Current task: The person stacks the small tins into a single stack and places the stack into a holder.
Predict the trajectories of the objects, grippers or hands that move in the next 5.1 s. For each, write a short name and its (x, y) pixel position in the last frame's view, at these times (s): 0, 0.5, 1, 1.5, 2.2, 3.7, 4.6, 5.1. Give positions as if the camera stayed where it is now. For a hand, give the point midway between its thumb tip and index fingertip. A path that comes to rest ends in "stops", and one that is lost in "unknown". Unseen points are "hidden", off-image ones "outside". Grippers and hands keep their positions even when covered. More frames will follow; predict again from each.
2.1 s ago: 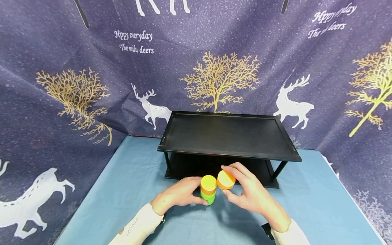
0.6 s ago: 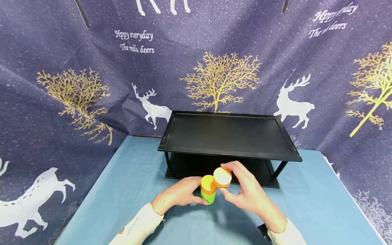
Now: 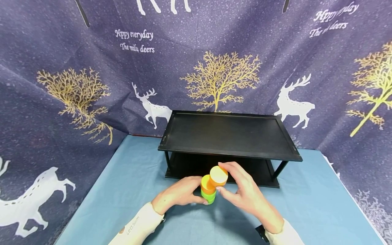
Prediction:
orange round tin: (219, 176) (216, 176) (213, 176) (212, 177) stops
right hand: (217, 178) (214, 178) (212, 178) (211, 179) (209, 180) (209, 180) (210, 186) (210, 190)

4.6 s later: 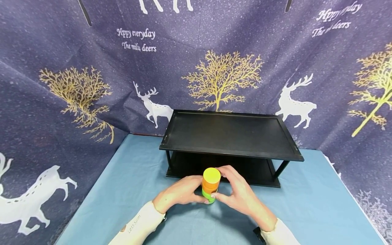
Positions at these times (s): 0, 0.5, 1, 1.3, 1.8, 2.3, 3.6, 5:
right hand: (211, 186) (211, 189) (211, 193) (211, 195) (210, 194) (209, 194) (209, 197) (211, 200)

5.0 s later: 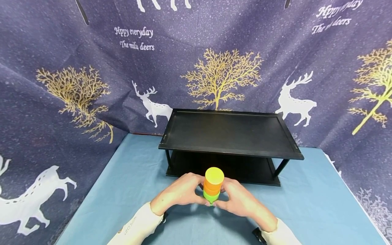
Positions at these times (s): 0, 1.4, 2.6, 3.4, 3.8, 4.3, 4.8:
orange round tin: (214, 178) (216, 173) (224, 154) (229, 133) (231, 124) (231, 116) (231, 111)
stack of green and orange tins: (211, 195) (213, 193) (220, 177) (224, 158) (227, 148) (227, 140) (227, 134)
left hand: (211, 199) (212, 197) (218, 184) (223, 165) (225, 156) (225, 147) (225, 141)
right hand: (210, 199) (212, 197) (220, 182) (225, 162) (228, 154) (229, 144) (229, 139)

